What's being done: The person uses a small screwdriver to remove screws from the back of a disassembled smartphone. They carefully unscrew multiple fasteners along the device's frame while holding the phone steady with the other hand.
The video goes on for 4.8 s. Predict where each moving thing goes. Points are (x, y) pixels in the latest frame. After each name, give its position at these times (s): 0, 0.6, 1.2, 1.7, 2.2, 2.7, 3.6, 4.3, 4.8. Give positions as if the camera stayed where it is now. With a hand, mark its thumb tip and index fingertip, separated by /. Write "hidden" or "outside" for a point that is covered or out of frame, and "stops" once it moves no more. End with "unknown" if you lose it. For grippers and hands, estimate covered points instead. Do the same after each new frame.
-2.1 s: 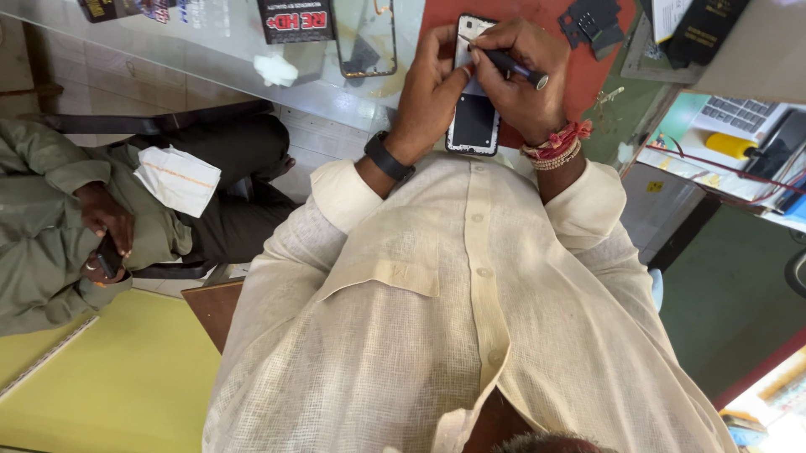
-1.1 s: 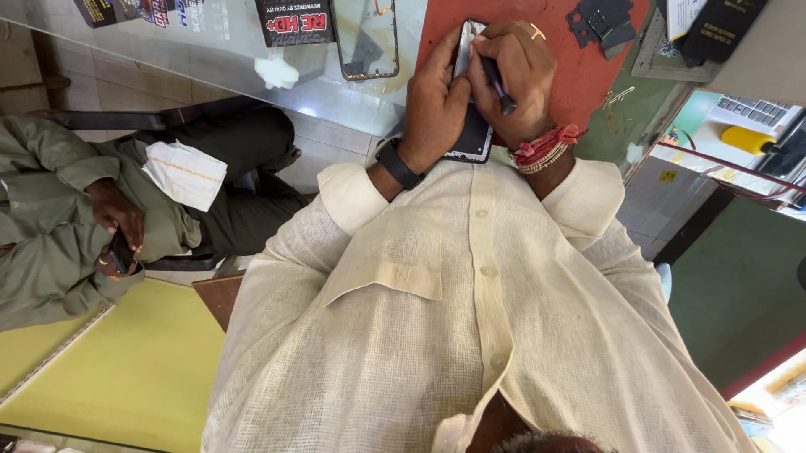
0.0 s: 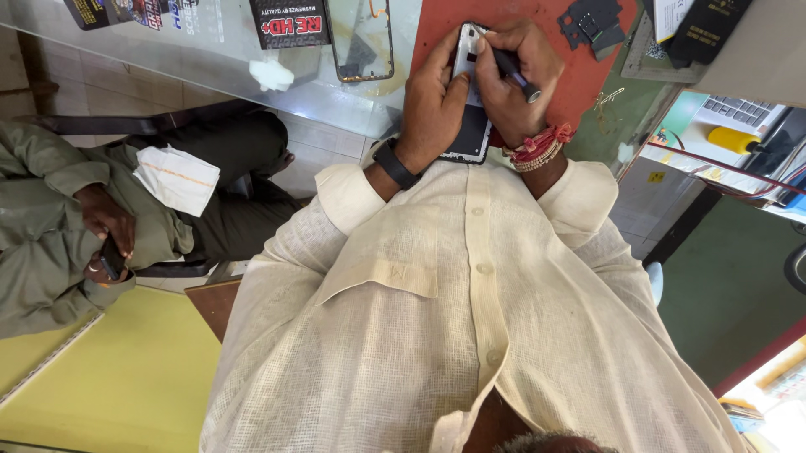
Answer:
small black screwdriver with purple band: (508, 65) (514, 57) (515, 57) (529, 50) (508, 43) (503, 73) (499, 68) (538, 62) (593, 39)
left hand: (463, 74)/(463, 25) (464, 74)/(456, 23) (463, 74)/(461, 23) (463, 73)/(463, 25) (468, 81)/(473, 20) (466, 87)/(469, 32) (466, 73)/(462, 19) (461, 76)/(462, 21) (440, 68)/(469, 44)
right hand: (482, 34)/(493, 38) (477, 35)/(491, 35) (486, 36)/(495, 36) (496, 37)/(506, 35) (507, 28)/(493, 20) (501, 18)/(507, 16) (505, 42)/(501, 16) (543, 12)/(539, 17) (596, 4)/(560, 19)

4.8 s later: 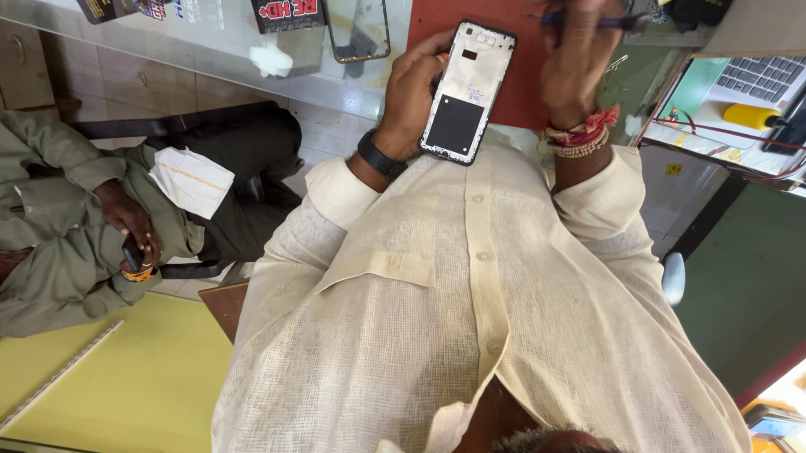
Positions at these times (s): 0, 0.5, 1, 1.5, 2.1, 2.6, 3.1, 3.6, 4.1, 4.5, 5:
small black screwdriver with purple band: (589, 20) (510, 53) (513, 55) (516, 55) (519, 50) (522, 54) (518, 54) (507, 71) (500, 79) (493, 108) (492, 99)
left hand: (438, 59)/(466, 34) (440, 61)/(463, 33) (450, 60)/(466, 38) (450, 63)/(465, 39) (451, 62)/(467, 36) (444, 61)/(467, 41) (446, 61)/(467, 40) (439, 63)/(461, 36) (431, 57)/(460, 30) (412, 41)/(465, 33) (414, 52)/(430, 77)
right hand: outside/(555, 3) (483, 38)/(492, 31) (481, 38)/(491, 31) (480, 38)/(492, 32) (487, 30)/(499, 33) (491, 28)/(502, 34) (487, 31)/(499, 36) (469, 52)/(486, 53) (466, 63)/(479, 64) (456, 95)/(466, 97) (458, 88)/(473, 89)

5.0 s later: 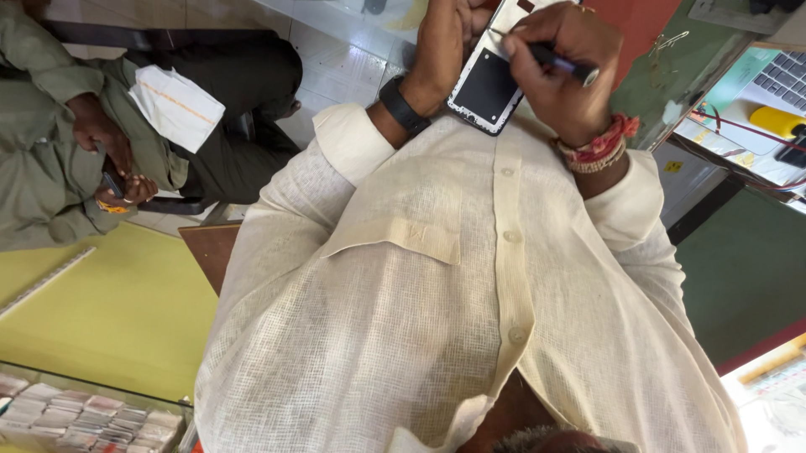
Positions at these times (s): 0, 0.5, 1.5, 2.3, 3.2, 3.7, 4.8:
small black screwdriver with purple band: (544, 55) (509, 94) (558, 15) outside outside hidden outside
left hand: outside/(467, 23) outside/(463, 37) outside outside outside outside (499, 43)/outside
right hand: (508, 37)/(524, 41) (463, 97)/(484, 91) outside/(519, 21) outside/(533, 20) outside/(524, 19) outside outside

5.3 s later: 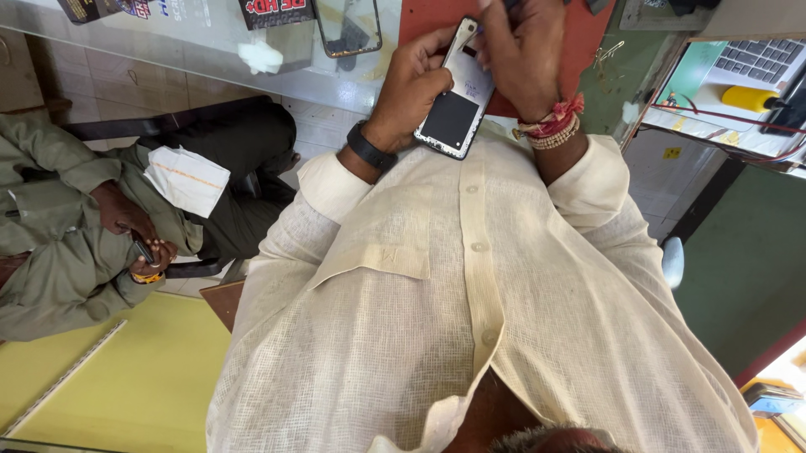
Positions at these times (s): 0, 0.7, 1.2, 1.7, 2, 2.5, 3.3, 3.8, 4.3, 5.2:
small black screwdriver with purple band: (510, 6) (513, 5) (511, 3) (499, 55) (499, 54) (500, 52) stops
right hand: outside/(483, 19) outside outside/(484, 4) (467, 53)/(477, 42) (467, 49)/(510, 26) (468, 47)/(481, 38) (474, 42)/(487, 31) (473, 41)/(483, 32) (476, 40)/(518, 21) (467, 39)/(483, 32)

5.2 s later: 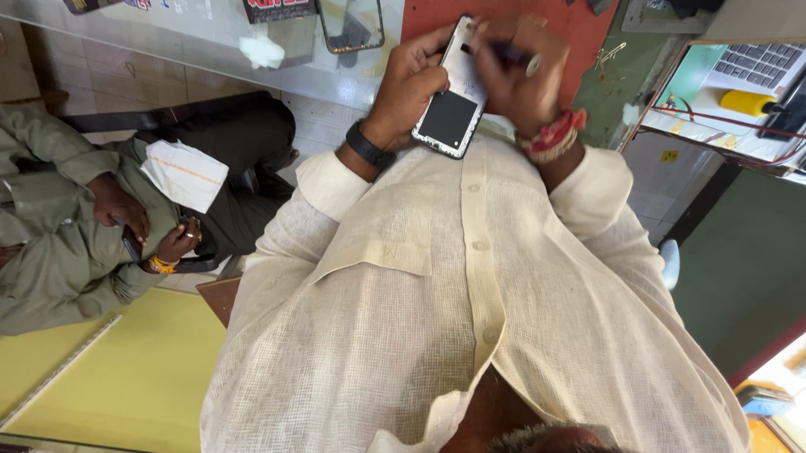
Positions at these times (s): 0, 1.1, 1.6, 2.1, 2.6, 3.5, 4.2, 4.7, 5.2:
disassembled silver and black smartphone: (457, 87) (461, 52) (498, 70) (492, 77) (499, 69) (492, 70) stops
small black screwdriver with purple band: (506, 52) (505, 20) outside (533, 9) (526, 41) (484, 77) (486, 63) (482, 72) (479, 72)
left hand: (444, 81)/(469, 25) (446, 57)/outside (482, 78)/(479, 30) (465, 74)/(468, 47) (457, 81)/(465, 60) (454, 80)/(462, 64) stops
right hand: (470, 42)/(486, 34) (512, 24)/outside outside (499, 12)/(494, 7) (546, 25)/outside (454, 80)/(459, 70) (451, 60)/(459, 54) (443, 74)/(452, 65) (443, 73)/(450, 63)

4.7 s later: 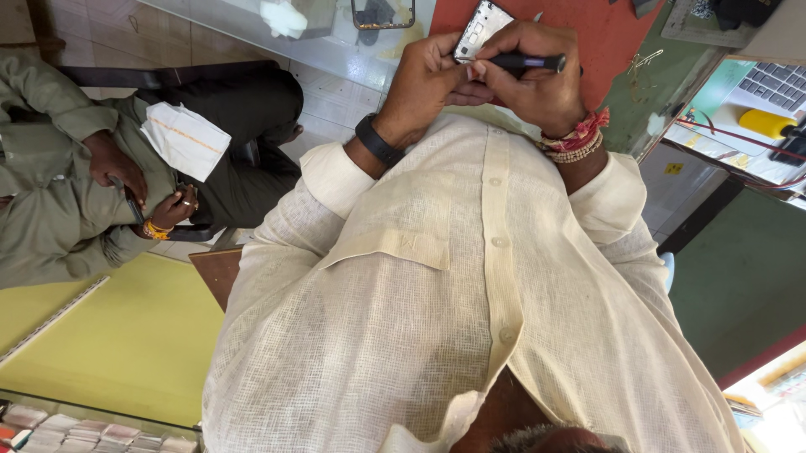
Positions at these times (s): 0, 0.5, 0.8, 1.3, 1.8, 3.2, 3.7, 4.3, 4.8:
small black screwdriver with purple band: (511, 62) (509, 61) (509, 58) (512, 57) (509, 64) (523, 73) (529, 76) (529, 77) (517, 74)
left hand: (478, 64)/(489, 51) (474, 64)/(487, 51) (470, 64)/(485, 48) (473, 65)/(487, 49) (473, 63)/(487, 49) (475, 76)/(483, 38) (474, 76)/(481, 32) (473, 78)/(479, 31) (474, 77)/(485, 39)
right hand: (470, 60)/(482, 51) (470, 59)/(479, 49) (470, 49)/(480, 43) (472, 52)/(482, 44) (470, 57)/(482, 51) (485, 69)/(496, 68) (491, 75)/(497, 71) (491, 75)/(497, 69) (478, 68)/(487, 61)

